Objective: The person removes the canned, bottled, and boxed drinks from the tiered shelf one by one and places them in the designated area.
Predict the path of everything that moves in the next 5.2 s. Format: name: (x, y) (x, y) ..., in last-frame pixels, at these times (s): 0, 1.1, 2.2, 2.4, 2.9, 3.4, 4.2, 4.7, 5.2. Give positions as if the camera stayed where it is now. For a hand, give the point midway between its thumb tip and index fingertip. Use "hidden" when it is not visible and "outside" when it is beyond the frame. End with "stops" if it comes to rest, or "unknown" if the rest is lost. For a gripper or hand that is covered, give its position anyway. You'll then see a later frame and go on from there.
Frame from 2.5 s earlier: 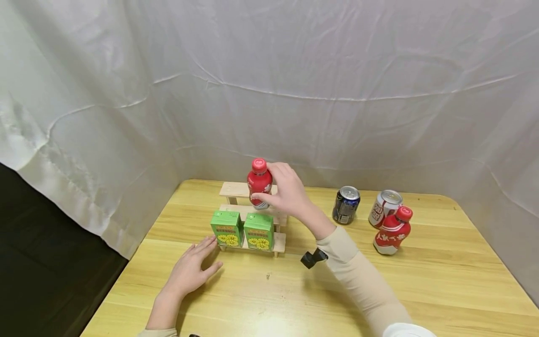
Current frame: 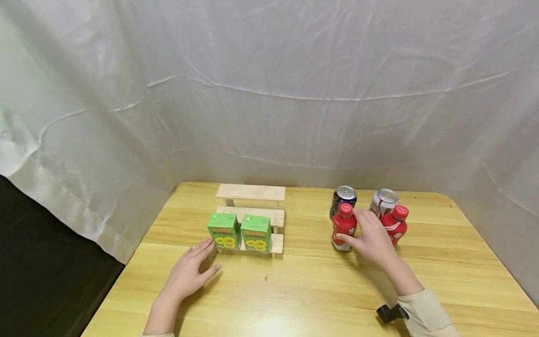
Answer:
green drink carton: (256, 233) (256, 233) (256, 233) (256, 233) (256, 233) (256, 233) (256, 233) (257, 237) (270, 236)
right hand: (345, 225) (350, 223) (326, 208) (313, 210) (276, 218) (258, 224) (255, 226) (255, 229) (269, 228)

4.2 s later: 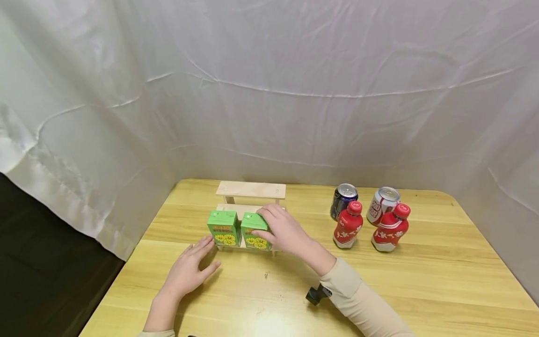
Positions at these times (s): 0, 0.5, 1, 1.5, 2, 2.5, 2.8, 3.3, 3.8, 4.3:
green drink carton: (256, 231) (257, 235) (270, 234) (296, 236) (325, 241) (353, 248) (367, 254) (387, 259) (398, 263) (401, 263)
right hand: (255, 223) (256, 227) (270, 226) (295, 228) (325, 234) (354, 242) (368, 246) (388, 252) (401, 257) (405, 255)

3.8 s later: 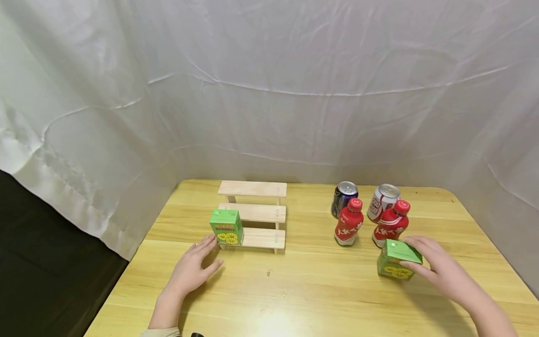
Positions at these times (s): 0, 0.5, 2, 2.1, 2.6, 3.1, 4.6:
right hand: (401, 253) (405, 252) (397, 238) (393, 236) (347, 232) (302, 235) (232, 221)

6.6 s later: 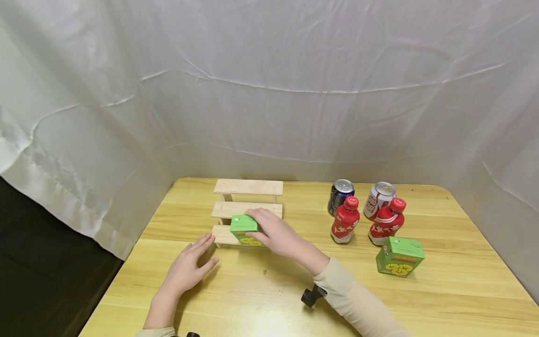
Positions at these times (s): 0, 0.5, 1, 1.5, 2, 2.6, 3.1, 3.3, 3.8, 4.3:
green drink carton: (247, 230) (268, 230) (287, 235) (303, 241) (319, 246) (333, 250) (344, 250) stops
right hand: (246, 224) (267, 223) (285, 230) (301, 235) (318, 240) (331, 243) (344, 241) (348, 241) stops

